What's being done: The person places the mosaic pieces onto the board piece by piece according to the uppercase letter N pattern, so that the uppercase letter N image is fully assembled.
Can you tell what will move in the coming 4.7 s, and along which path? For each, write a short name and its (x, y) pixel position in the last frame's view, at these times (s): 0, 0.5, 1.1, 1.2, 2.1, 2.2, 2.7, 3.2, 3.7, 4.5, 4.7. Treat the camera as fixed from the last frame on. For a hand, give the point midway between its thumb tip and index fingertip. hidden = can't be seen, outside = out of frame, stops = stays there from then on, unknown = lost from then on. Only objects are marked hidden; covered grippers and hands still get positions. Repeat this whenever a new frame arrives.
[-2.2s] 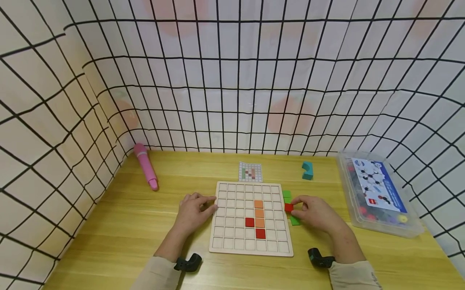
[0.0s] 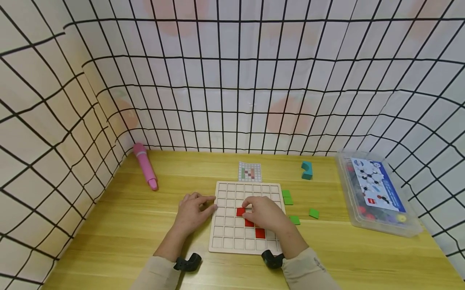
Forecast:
green square tile: (294, 220) (294, 220) (294, 220) (294, 220) (294, 220) (294, 220) (294, 220) (294, 220) (294, 219) (279, 215) (271, 213)
right hand: (246, 212) (245, 211) (256, 210) (261, 211) (288, 218) (290, 219) (299, 219) (300, 220) (299, 220) (284, 216) (276, 214)

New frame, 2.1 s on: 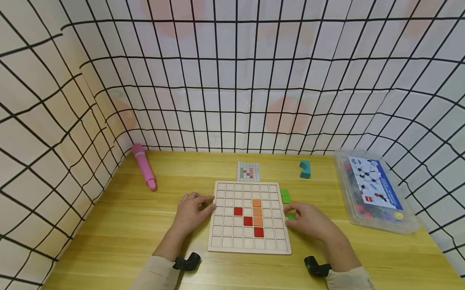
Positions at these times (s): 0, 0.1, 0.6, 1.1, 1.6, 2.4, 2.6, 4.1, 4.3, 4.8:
green square tile: (291, 217) (291, 217) (291, 217) (293, 219) (292, 218) (278, 214) (270, 212) (233, 205) stops
right hand: (286, 217) (289, 218) (298, 218) (298, 219) (298, 218) (282, 215) (275, 213) (238, 206) (237, 204) (236, 202)

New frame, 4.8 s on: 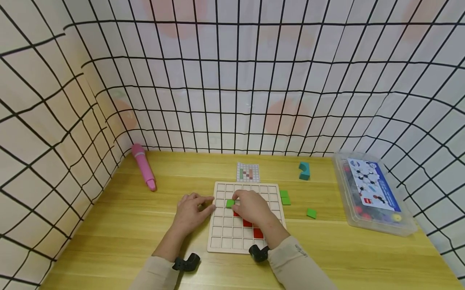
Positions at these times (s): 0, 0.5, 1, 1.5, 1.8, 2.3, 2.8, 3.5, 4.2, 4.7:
right hand: (235, 203) (235, 202) (238, 199) (255, 199) (271, 198) (295, 202) (309, 210) (313, 213) stops

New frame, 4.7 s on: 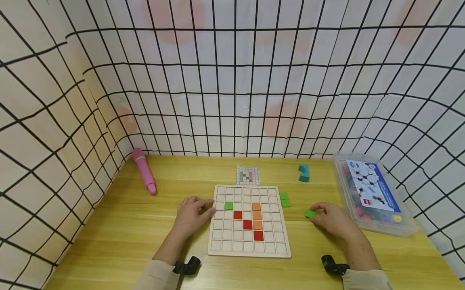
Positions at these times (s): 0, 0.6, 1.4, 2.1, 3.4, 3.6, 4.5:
green square tile: (310, 214) (293, 210) (266, 211) (244, 214) (228, 214) stops
right hand: (312, 213) (295, 211) (268, 212) (246, 215) (230, 214) (230, 213) (253, 208)

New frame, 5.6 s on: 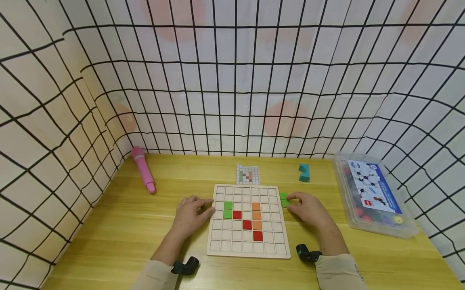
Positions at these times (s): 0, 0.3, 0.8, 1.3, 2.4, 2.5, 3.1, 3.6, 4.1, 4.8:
green square tile: (286, 203) (285, 204) (286, 205) (285, 205) (284, 201) (282, 202) (261, 207) (245, 214) (233, 222) (228, 223)
right hand: (290, 202) (290, 204) (290, 204) (290, 205) (289, 202) (286, 202) (267, 207) (250, 215) (238, 224) (233, 224)

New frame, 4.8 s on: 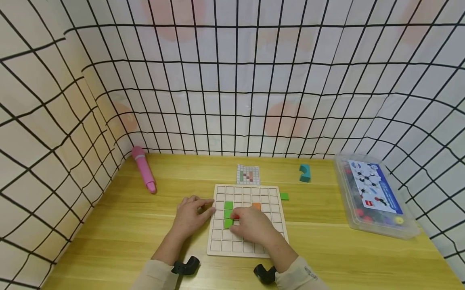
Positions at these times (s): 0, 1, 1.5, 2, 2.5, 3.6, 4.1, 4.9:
right hand: (234, 224) (245, 213) (269, 198) (283, 193) (288, 195) stops

